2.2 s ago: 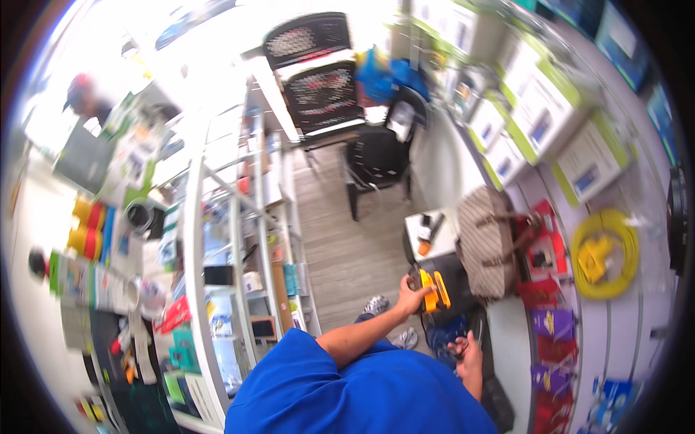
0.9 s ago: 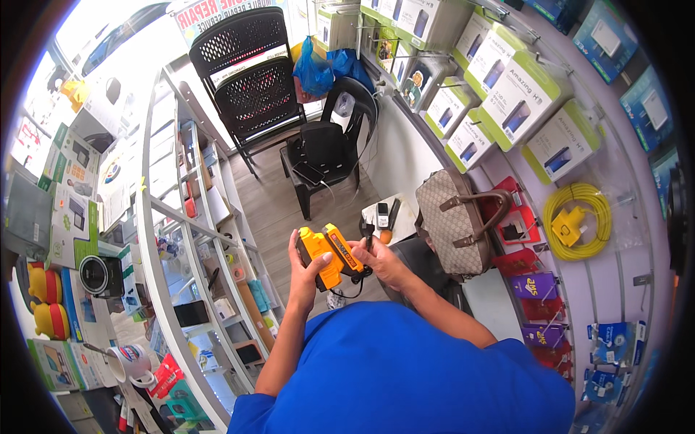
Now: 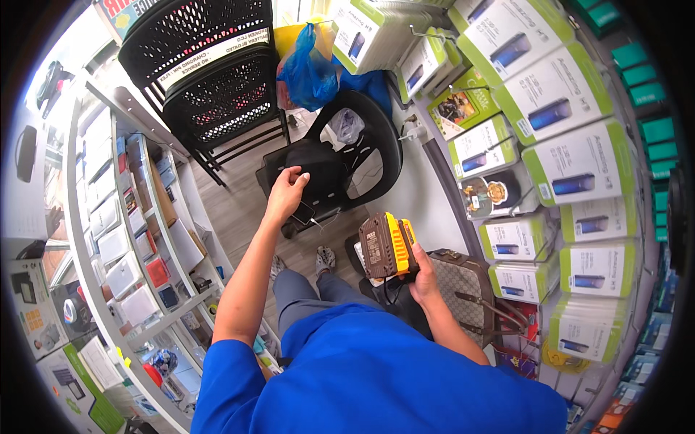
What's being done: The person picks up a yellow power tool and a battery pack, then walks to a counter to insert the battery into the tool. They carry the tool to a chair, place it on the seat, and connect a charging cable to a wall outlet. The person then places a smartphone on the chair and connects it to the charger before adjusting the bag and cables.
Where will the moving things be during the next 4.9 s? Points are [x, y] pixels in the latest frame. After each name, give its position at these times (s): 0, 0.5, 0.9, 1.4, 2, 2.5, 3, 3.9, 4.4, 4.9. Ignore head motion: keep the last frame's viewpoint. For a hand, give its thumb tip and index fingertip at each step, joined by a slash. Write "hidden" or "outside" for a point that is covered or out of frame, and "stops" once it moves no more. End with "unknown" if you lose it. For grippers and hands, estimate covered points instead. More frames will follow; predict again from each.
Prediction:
yellow and black battery charger with battery pack: [388, 246] [347, 249] [335, 241] [339, 231] [342, 209] [361, 279] [419, 387] [428, 363] [336, 285] [296, 258]
black and red bag: [316, 168] [323, 170] [316, 163] [304, 152] [299, 157] stops
left hand: [308, 176]/[299, 170] [312, 174]/[308, 148] [309, 166]/[307, 159] [303, 160]/[295, 145] [320, 196]/[323, 196] [367, 250]/[369, 256] [430, 369]/[425, 357] [432, 348]/[423, 326] [331, 268]/[327, 264] [285, 243]/[295, 247]
right hand: [417, 245]/[402, 248] [377, 258]/[366, 260] [362, 252]/[353, 252] [366, 243]/[357, 244] [362, 218]/[360, 218] [374, 285]/[378, 282] [430, 393]/[420, 381] [441, 358]/[432, 351] [361, 284]/[359, 281] [316, 257]/[320, 256]

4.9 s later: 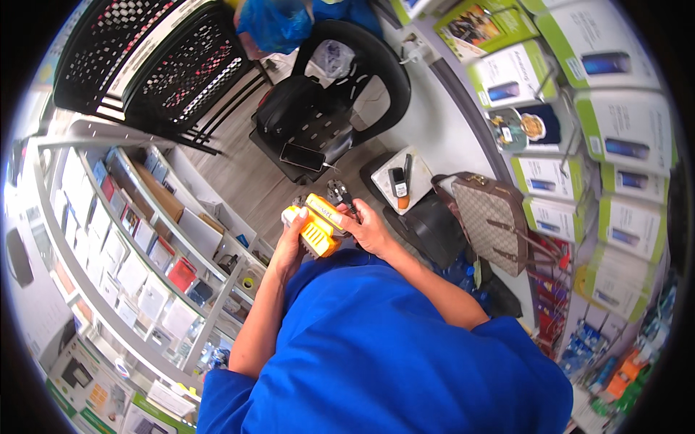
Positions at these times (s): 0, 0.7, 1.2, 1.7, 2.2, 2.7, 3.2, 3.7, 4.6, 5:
yellow and black battery charger with battery pack: [316, 225] [332, 138] [316, 128] stops
smartphone: [303, 157] [310, 160] [308, 168] [326, 189] [341, 160] [293, 151] [253, 123] [234, 116] [240, 124] [236, 135]
white phone charger with cable: [412, 51] [412, 51] [412, 51] [412, 51] [412, 51] [412, 51] [412, 51] [412, 51] [415, 56] [430, 84]
left hand: [299, 210]/[312, 207] [294, 165]/[299, 141] [294, 182]/[293, 158] [306, 202]/[314, 171] [297, 170]/[294, 164] [242, 147]/[291, 131] [206, 105]/[270, 83] [189, 93]/[256, 79] [196, 100]/[258, 87] [191, 113]/[250, 99]
right hand: [337, 216]/[340, 211] [335, 139]/[348, 128] [317, 141]/[324, 123] [311, 170]/[319, 197] [358, 132]/[322, 157] [326, 92]/[268, 147] [420, 82]/[411, 91] [440, 72]/[429, 76] [431, 55]/[420, 62] [438, 89]/[427, 90]

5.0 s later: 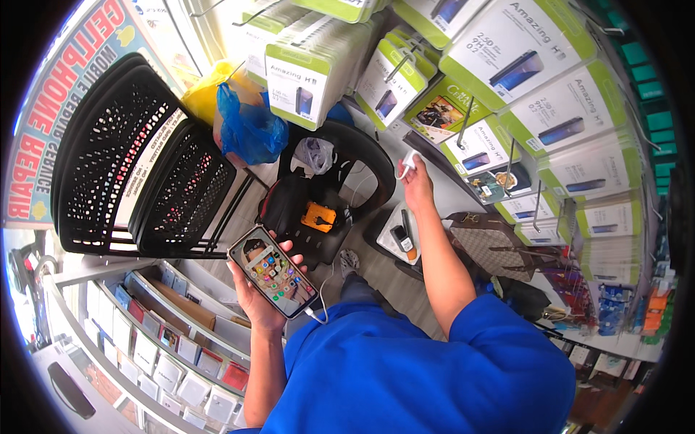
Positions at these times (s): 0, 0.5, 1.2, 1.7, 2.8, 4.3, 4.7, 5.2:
smartphone: [273, 272] [317, 267] [460, 330] [508, 342] [552, 332] [554, 347] [552, 352] [552, 353]
white phone charger with cable: [409, 162] [415, 291] [467, 347] [490, 375] [533, 358] [571, 321] [573, 317] [571, 315]
left hand: [225, 263]/[270, 235] [297, 236]/[334, 238] [478, 308]/[471, 317] [530, 325]/[513, 337] [563, 318]/[552, 327] [565, 336]/[556, 336] [562, 342]/[554, 340] [563, 344]/[555, 341]
right hand: [415, 157]/[405, 158] [409, 273]/[399, 272] [461, 328]/[452, 328] [488, 361]/[479, 363] [528, 356]/[524, 351] [561, 315]/[563, 313] [564, 312]/[562, 309] [564, 311]/[558, 307]

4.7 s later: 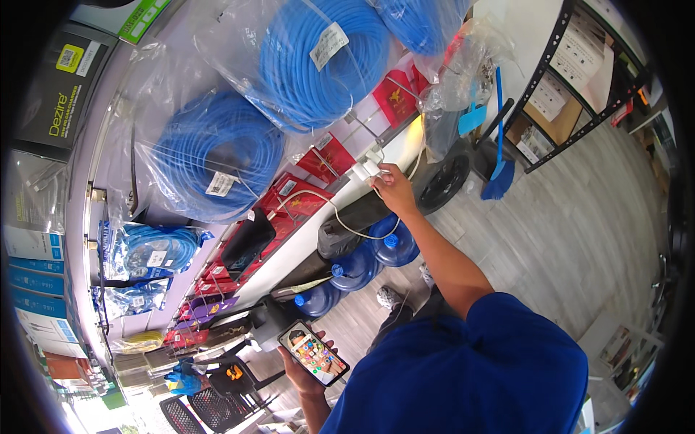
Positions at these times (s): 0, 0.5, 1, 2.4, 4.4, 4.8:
smartphone: [314, 354] [319, 352] [321, 350] [282, 385] [240, 412] [251, 390]
white phone charger with cable: [371, 169] [371, 170] [370, 168] [385, 326] [228, 412] [238, 407]
left hand: [275, 348]/[306, 329] [279, 350]/[310, 327] [280, 348]/[312, 326] [262, 392]/[269, 366] [245, 414]/[243, 406] [255, 392]/[253, 385]
right hand: [371, 178]/[379, 167] [374, 172]/[374, 175] [372, 171]/[370, 174] [382, 329]/[388, 328] [228, 410]/[231, 410] [239, 407]/[243, 408]

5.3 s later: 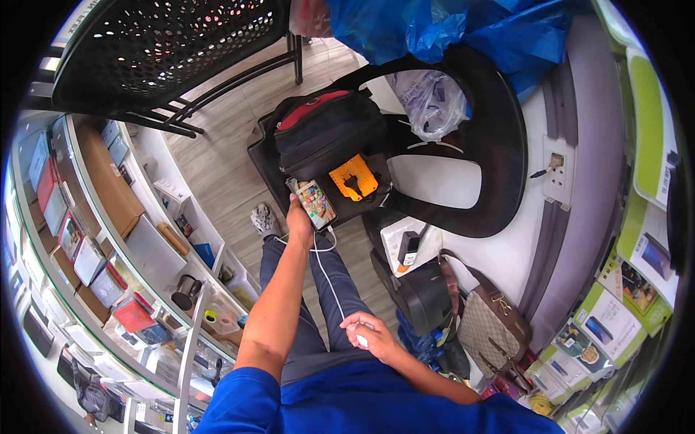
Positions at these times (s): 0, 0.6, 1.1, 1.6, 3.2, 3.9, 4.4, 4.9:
white phone charger with cable: [363, 340] [320, 302] [321, 287] [269, 269] [97, 201] [53, 345] outside hidden
left hand: [294, 193]/[311, 188] [295, 259]/[310, 251] [292, 279]/[307, 275] [281, 284]/[268, 261] unknown
right hand: [350, 328]/[342, 328] [321, 280]/[309, 284] [326, 258]/[311, 272] [273, 249]/[262, 245] [332, 219]/[342, 220] [329, 216]/[340, 218] [327, 214]/[336, 216] [347, 211]/[355, 213]

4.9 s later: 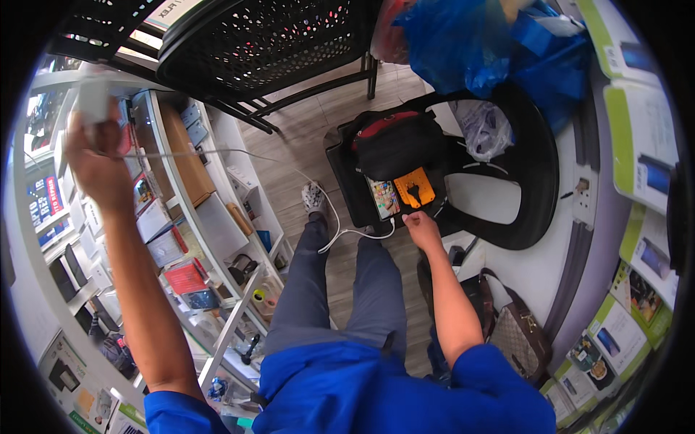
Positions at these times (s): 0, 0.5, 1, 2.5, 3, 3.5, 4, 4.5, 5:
white phone charger with cable: [96, 100] [303, 143] [322, 108] hidden [393, 117] [399, 109] [406, 113] [401, 103] [403, 104]
left hand: [79, 121]/[94, 95] [302, 137]/[303, 146] [323, 104]/[317, 112] [368, 75]/[367, 78] [394, 118]/[394, 115] [397, 113]/[396, 110] [404, 118]/[405, 112] [397, 105]/[399, 102] [400, 104]/[402, 101]
right hand: [405, 217]/[411, 220] [546, 175]/[565, 165] [543, 158]/[576, 156] unknown

